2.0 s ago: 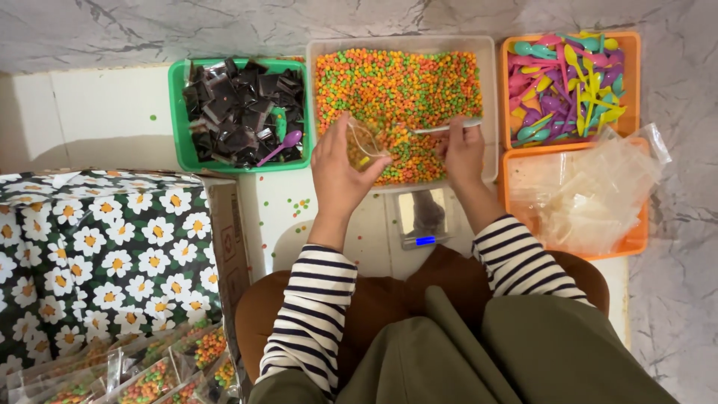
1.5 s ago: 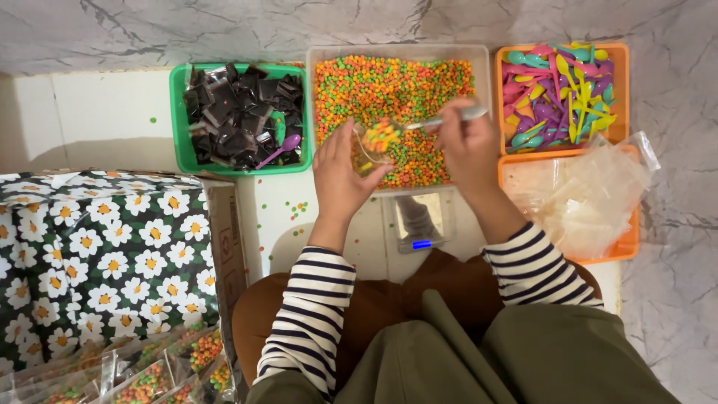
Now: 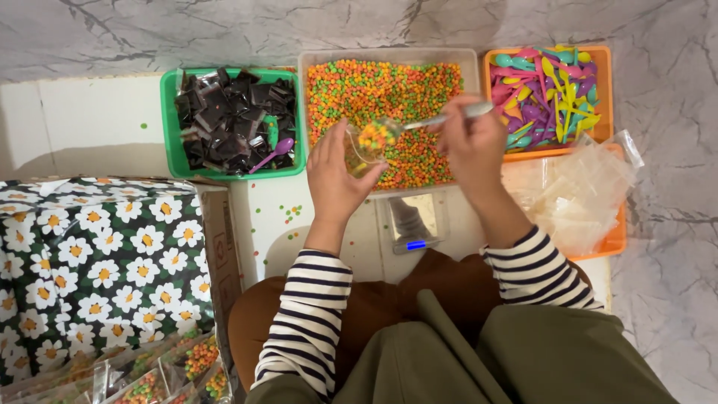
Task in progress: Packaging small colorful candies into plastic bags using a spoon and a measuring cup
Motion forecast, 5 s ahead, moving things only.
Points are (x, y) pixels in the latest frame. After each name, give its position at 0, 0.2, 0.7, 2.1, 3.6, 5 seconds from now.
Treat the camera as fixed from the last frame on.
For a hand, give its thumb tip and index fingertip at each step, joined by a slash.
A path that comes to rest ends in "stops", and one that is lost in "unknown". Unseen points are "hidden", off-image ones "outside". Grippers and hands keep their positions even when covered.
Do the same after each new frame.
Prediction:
clear plastic bag with candies and yellow spoon: (363, 150) (358, 149) (342, 144) (339, 144) (343, 143) (365, 147)
metal spoon: (424, 122) (429, 119) (416, 142) (414, 141) (414, 144) (449, 155)
left hand: (387, 166)/(345, 120) (386, 164)/(341, 116) (374, 152)/(320, 113) (370, 149)/(320, 114) (372, 151)/(324, 114) (385, 166)/(349, 118)
right hand: (449, 106)/(446, 111) (454, 110)/(448, 108) (432, 135)/(423, 137) (433, 137)/(424, 138) (432, 139)/(425, 141) (465, 179)/(453, 157)

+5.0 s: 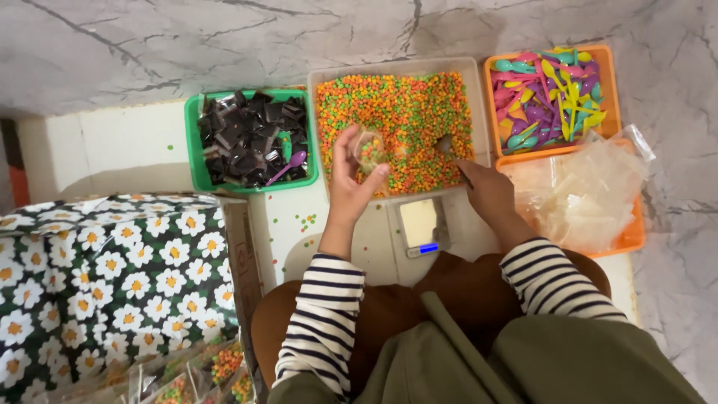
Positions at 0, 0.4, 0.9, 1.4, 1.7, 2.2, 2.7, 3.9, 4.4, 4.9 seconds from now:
clear plastic bag with candies and yellow spoon: (369, 151) (390, 228) outside outside outside (424, 261) (418, 233) (418, 237) (418, 237) (423, 246)
left hand: (389, 169)/(354, 127) (356, 196)/(384, 174) outside/(413, 357) outside outside/(487, 403) (380, 241)/(375, 235) (382, 223)/(368, 217) (347, 248)/(336, 238) (379, 221)/(352, 215) (406, 251)/(403, 249)
right hand: (471, 181)/(457, 160) (438, 195)/(431, 174) (466, 363)/(468, 361) outside (499, 389)/(501, 387) (562, 260)/(569, 248) (536, 236)/(546, 235) (547, 247)/(563, 248) (559, 238)/(562, 237) (553, 249)/(548, 245)

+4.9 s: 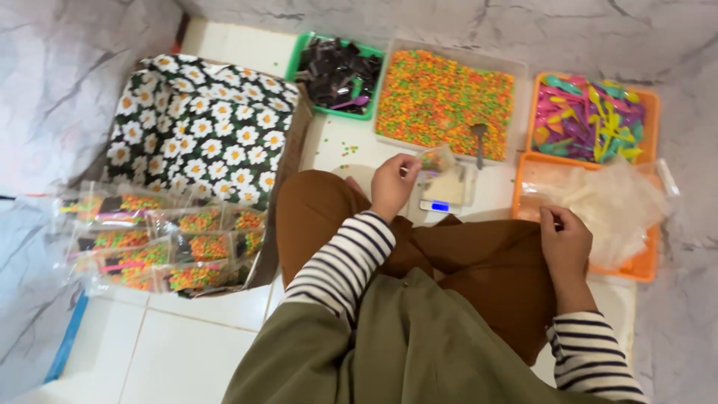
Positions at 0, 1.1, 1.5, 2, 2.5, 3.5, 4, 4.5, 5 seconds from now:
clear plastic bag with candies and yellow spoon: (433, 162) (297, 117) (288, 114) (308, 111) (343, 183) (418, 232) (421, 235) (431, 239) (434, 248)
dark chocolate sachet: hidden hidden hidden (320, 104) (354, 189) hidden hidden hidden (447, 233)
left hand: (418, 165)/(416, 165) (328, 122)/(298, 102) (323, 113)/(284, 97) (337, 117)/(294, 94) (378, 184)/(339, 163) (419, 217)/(405, 204) (430, 236)/(428, 209) (417, 225)/(417, 217) (428, 236)/(426, 216)
right hand: (546, 211)/(543, 211) (351, 84)/(350, 82) (349, 73)/(349, 69) (334, 103)/(341, 87) (352, 204)/(357, 184) (433, 233)/(437, 235) (440, 242)/(438, 233) (441, 244)/(445, 233) (442, 245)/(465, 215)

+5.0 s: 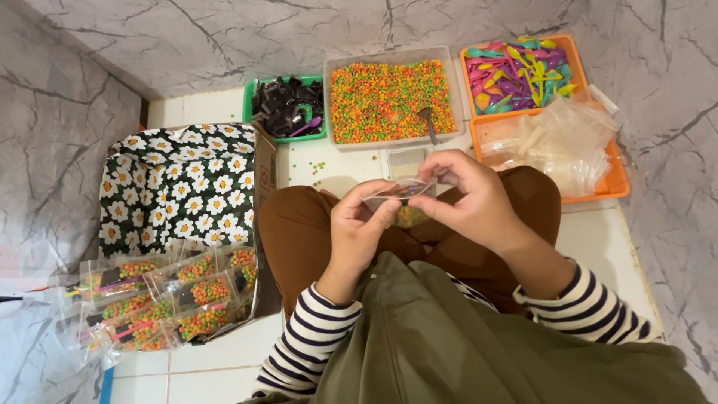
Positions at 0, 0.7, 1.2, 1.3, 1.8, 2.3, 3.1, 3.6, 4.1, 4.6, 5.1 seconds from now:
clear plastic bag with candies and yellow spoon: (404, 206) (403, 221) (401, 223) (400, 223) (398, 225) (398, 234) (395, 216) (292, 223) (188, 216) (137, 235) (135, 237)
dark chocolate sachet: (413, 191) (436, 200) (432, 205) (430, 205) (430, 209) (423, 214) (409, 199) (271, 218) (165, 218) hidden hidden
left hand: (397, 199)/(390, 182) (404, 198)/(403, 188) (401, 203)/(399, 196) (400, 205)/(398, 198) (392, 208)/(389, 203) (395, 216)/(390, 216) (376, 208)/(376, 202) (269, 219)/(270, 218) (161, 217)/(160, 209) (120, 224)/(123, 238) (102, 228)/(99, 227)
right hand: (412, 203)/(421, 169) (410, 201)/(413, 188) (403, 204)/(406, 197) (403, 204)/(407, 198) (404, 206)/(406, 200) (399, 211)/(403, 208) (401, 193)/(401, 188) (483, 140)/(481, 131) (481, 157)/(481, 150) stops

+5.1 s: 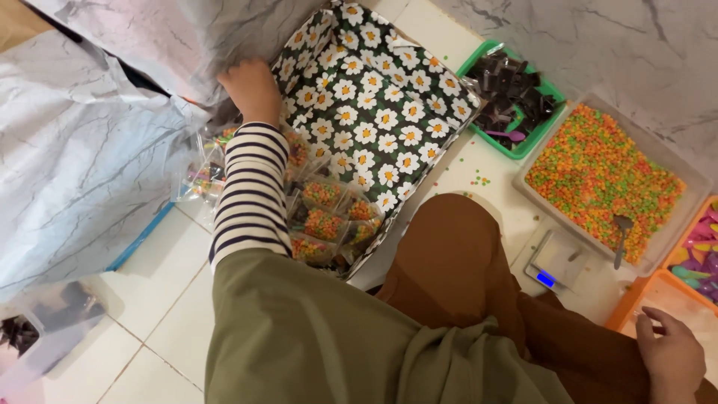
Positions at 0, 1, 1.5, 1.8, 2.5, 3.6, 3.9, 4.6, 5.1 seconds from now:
clear plastic bag: hidden hidden hidden (702, 375) outside (660, 350) (639, 343) (597, 334) (617, 358)
left hand: (261, 80)/(259, 76) (520, 235)/(517, 229) (520, 235)/(517, 229) (518, 234)/(514, 228) (567, 273)/(568, 273) (599, 343)/(601, 333) (618, 396)/(620, 382) (616, 397)/outside (563, 359)/(658, 340)
right hand: (644, 315)/(644, 312) (697, 342)/(697, 327) (702, 378)/outside (704, 378)/outside outside (663, 392)/(679, 382) (616, 386)/(636, 370) (614, 369)/(623, 355) (607, 380)/(646, 355)

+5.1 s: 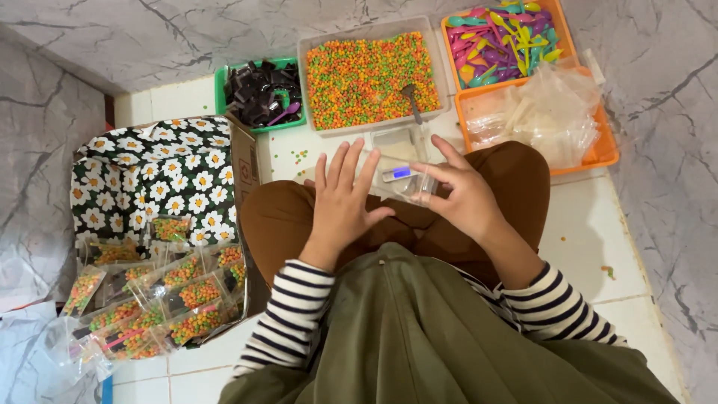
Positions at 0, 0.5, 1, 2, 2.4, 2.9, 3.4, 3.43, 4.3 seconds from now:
metal spoon: (413, 103) (413, 103) (413, 103) (413, 103) (414, 101) (416, 98) (403, 81) (400, 85) (393, 37)
clear plastic bag: (398, 182) (392, 184) (388, 156) (364, 87) (367, 83) (331, 71) (319, 66) (319, 66) (341, 77)
small teal plastic spoon: hidden hidden hidden hidden (379, 68) (330, 69) (317, 67) (317, 67) (339, 77)
left hand: (390, 214)/(378, 151) (369, 203)/(366, 160) (389, 166)/(380, 128) (382, 100)/(357, 67) (385, 99)/(356, 62) (355, 76)/(317, 50) (345, 70)/(302, 46) (345, 70)/(302, 46) (363, 85)/(327, 60)
right hand: (412, 200)/(412, 162) (416, 202)/(410, 167) (415, 151)/(413, 139) (483, 74)/(486, 71) (390, 68)/(390, 63) (423, 108)/(412, 106) (405, 70)/(406, 72) (402, 74)/(403, 76) (395, 19)/(395, 26)

